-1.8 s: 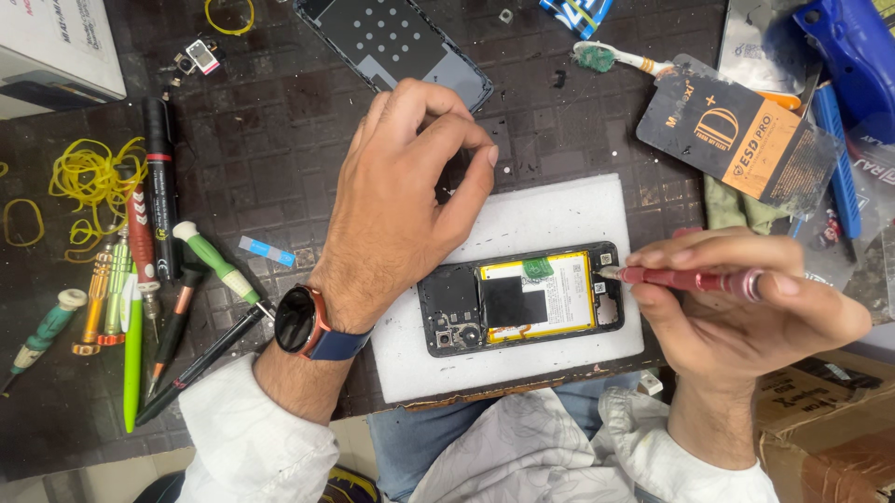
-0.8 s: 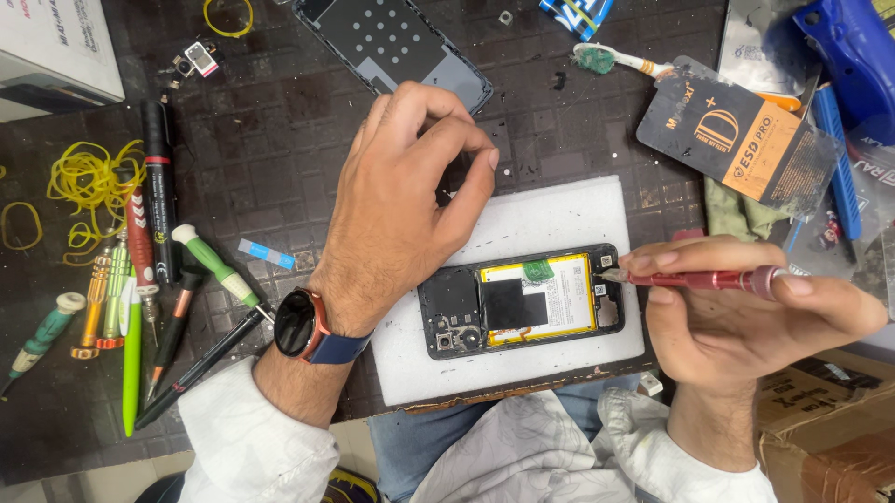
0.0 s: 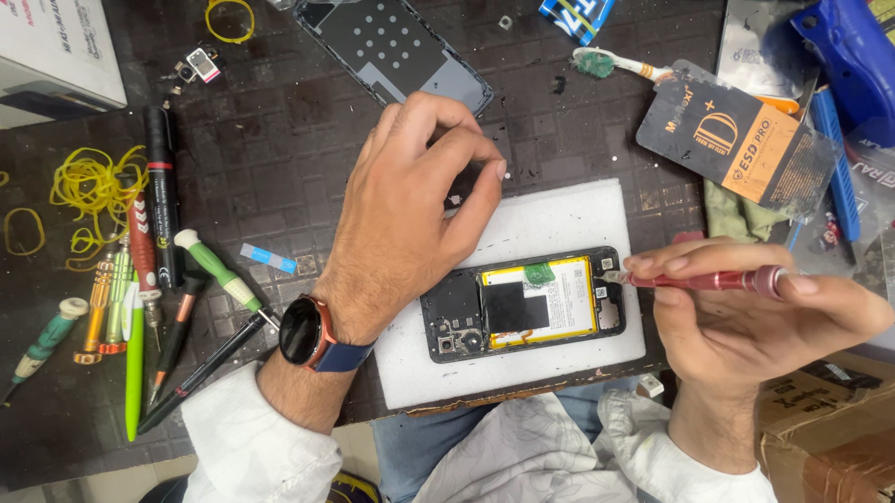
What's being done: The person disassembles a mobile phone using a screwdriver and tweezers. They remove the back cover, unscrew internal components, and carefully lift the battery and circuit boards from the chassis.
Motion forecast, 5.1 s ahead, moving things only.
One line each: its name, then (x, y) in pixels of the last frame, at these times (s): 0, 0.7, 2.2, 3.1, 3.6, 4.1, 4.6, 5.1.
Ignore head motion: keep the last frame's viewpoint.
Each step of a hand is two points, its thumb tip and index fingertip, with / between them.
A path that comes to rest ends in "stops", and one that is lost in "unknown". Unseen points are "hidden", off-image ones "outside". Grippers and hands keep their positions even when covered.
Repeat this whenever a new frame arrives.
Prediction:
red precision screwdriver: (694, 279) (709, 276) (679, 280) (682, 274) (682, 274) (705, 273) (785, 225) (767, 233)
left hand: (495, 174)/(488, 168) (514, 192)/(499, 181) (547, 250)/(510, 249) (475, 158)/(466, 148) (474, 147)/(462, 132) (420, 122)/(434, 63) (437, 130)/(434, 83) (411, 320)/(405, 305)
right hand: (656, 278)/(768, 267) (683, 276)/(810, 266) (672, 277)/(770, 268) (677, 276)/(777, 262) (676, 278)/(774, 261) (698, 270)/(820, 256) (738, 233)/(893, 218) (727, 237)/(885, 222)

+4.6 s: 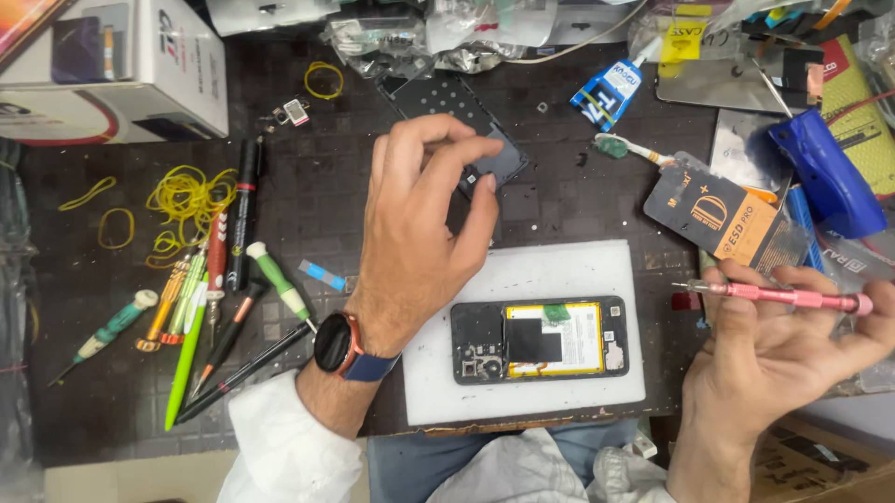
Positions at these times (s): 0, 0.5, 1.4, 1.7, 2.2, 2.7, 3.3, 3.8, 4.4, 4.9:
red precision screwdriver: (776, 295) (761, 300) (543, 368) (543, 368) (539, 368) (545, 377) (560, 366) (525, 381) (518, 382) (499, 391)
left hand: (487, 183)/(491, 146) (448, 340)/(446, 325) (479, 407)/(464, 342) (479, 406)/(466, 348) (480, 405)/(467, 353) (481, 401)/(468, 353) (483, 402)/(470, 356) (474, 397)/(462, 359) stops
right hand: (735, 298)/(868, 296) (725, 300)/(862, 298) (525, 388)/(581, 328) (525, 385)/(578, 329) (519, 384)/(571, 331) (532, 389)/(552, 360) (554, 376)/(597, 331) (523, 390)/(544, 380) (520, 393)/(539, 383) (482, 405)/(492, 396)

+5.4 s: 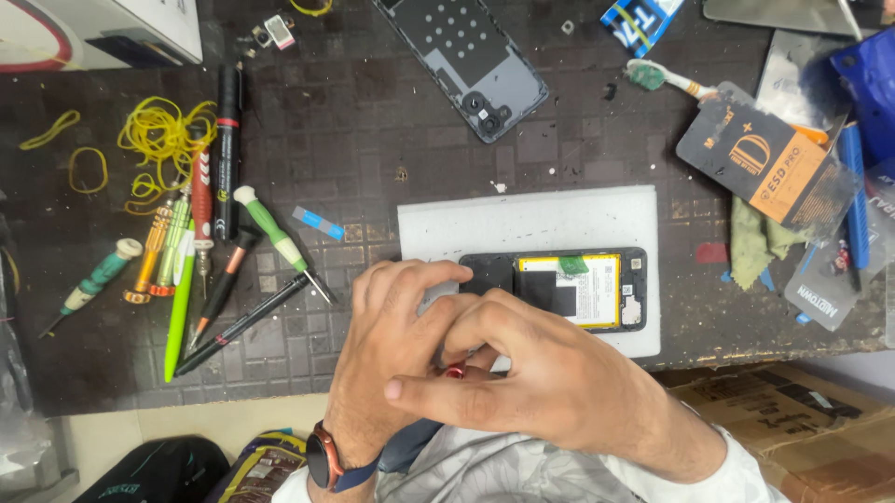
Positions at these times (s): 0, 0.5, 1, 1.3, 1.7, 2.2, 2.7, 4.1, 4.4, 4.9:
red precision screwdriver: (456, 370) (496, 355) (495, 373) (487, 356) (474, 351) (540, 311) (631, 116) (568, 74) stops
left hand: (485, 349)/(476, 308) (479, 365)/(473, 300) (490, 362)/(478, 277) (475, 360)/(479, 280) (483, 356)/(479, 278) (491, 354)/(474, 279) (494, 352)/(478, 278) (505, 354)/(476, 272) (509, 352)/(469, 265) (507, 352)/(466, 262)
right hand: (438, 405)/(390, 397) (465, 401)/(457, 386) (465, 418)/(454, 411) (484, 386)/(466, 384) (473, 405)/(472, 400) (579, 301)/(589, 263) (644, 140)/(678, 133) (596, 365)/(595, 270) (636, 334)/(619, 274) (633, 298)/(640, 293)

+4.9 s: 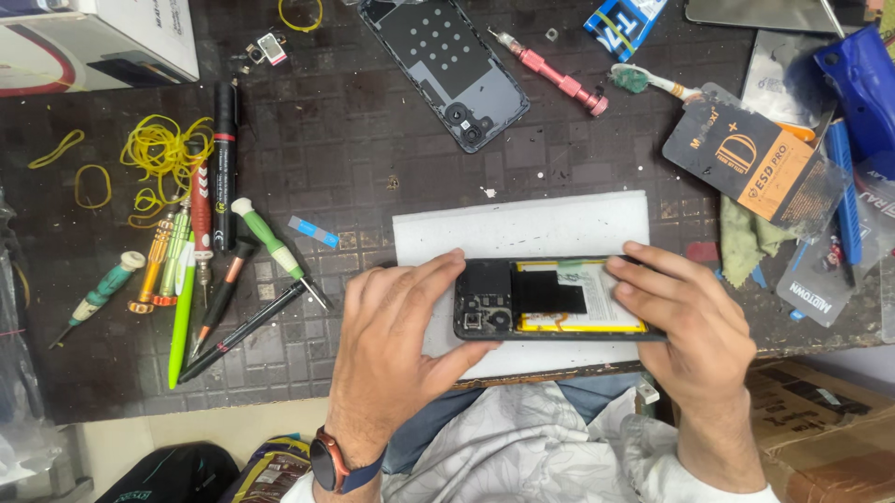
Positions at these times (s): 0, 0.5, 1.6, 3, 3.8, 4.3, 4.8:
opened smartphone with exposed battery: (557, 298) (559, 297) (575, 341) (561, 333) (555, 313) (550, 307) (550, 305)
left hand: (496, 347)/(454, 259) (501, 350)/(459, 254) (499, 360)/(460, 275) (502, 312)/(446, 236) (541, 286)/(492, 210) stops
right hand: (623, 291)/(627, 286) (598, 353)/(649, 249) (617, 371)/(630, 356) (595, 370)/(624, 356) (646, 382)/(636, 352) (635, 379)/(637, 356) (629, 371)/(626, 352)

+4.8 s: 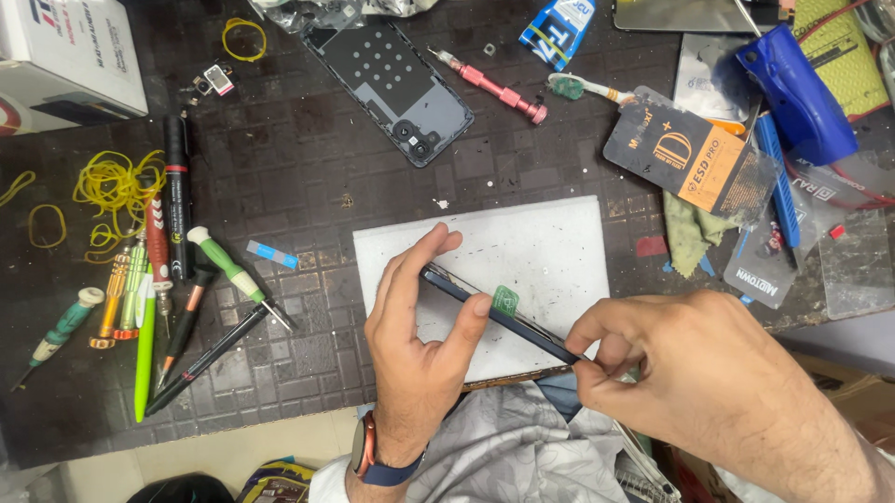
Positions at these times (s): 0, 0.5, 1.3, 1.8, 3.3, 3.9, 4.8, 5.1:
opened smartphone with exposed battery: (503, 317) (507, 316) (502, 309) (495, 296) (468, 291) (443, 300) (522, 375) (533, 380)
left hand: (492, 296)/(440, 227) (490, 295)/(441, 232) (446, 292)/(439, 229) (500, 321)/(419, 218) (507, 326)/(396, 218) (499, 353)/(369, 224) (540, 369)/(467, 287) (551, 379)/(480, 285)
right hand: (586, 375)/(584, 357) (545, 349)/(557, 338) (461, 304)/(466, 281) (448, 276)/(458, 266) (407, 269)/(453, 252) (490, 353)/(512, 302) (599, 414)/(592, 383) (604, 433)/(598, 387)

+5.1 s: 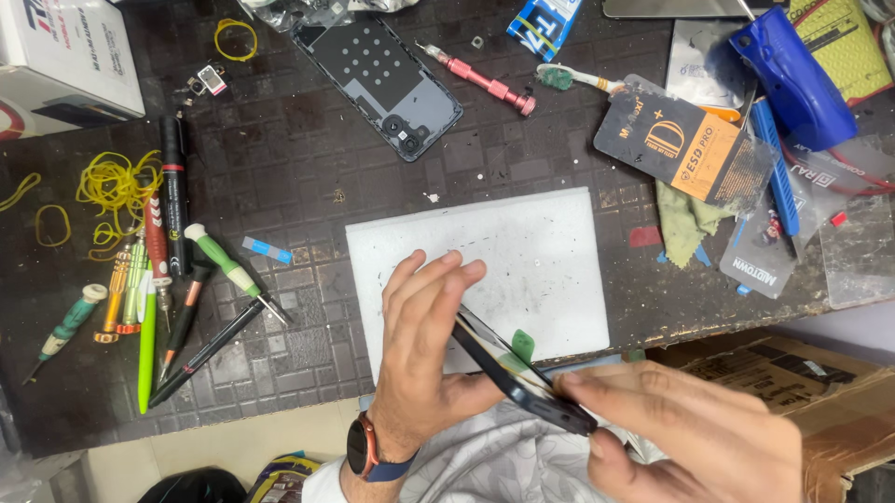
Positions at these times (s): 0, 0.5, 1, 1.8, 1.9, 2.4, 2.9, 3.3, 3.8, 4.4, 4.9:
opened smartphone with exposed battery: (515, 370) (521, 356) (524, 357) (522, 364) (496, 348) (492, 313) (495, 322) (499, 321) (495, 323) stops
left hand: (536, 369)/(457, 276) (533, 366)/(521, 308) (528, 361)/(535, 321) (524, 357)/(475, 318) (481, 342)/(441, 297) (486, 343)/(401, 261) (463, 325)/(425, 296) (454, 326)/(428, 308) (450, 329)/(427, 316) (453, 328)/(427, 315) (459, 329)/(426, 315)
right hand: (584, 422)/(580, 376) (588, 410)/(617, 403) (616, 426)/(617, 399) (637, 428)/(605, 375) (618, 405)/(595, 358) (595, 353)/(575, 319) (573, 353)/(563, 329) (543, 349)/(553, 334) (530, 344)/(557, 339) (519, 343)/(553, 338) (489, 342)/(539, 341)

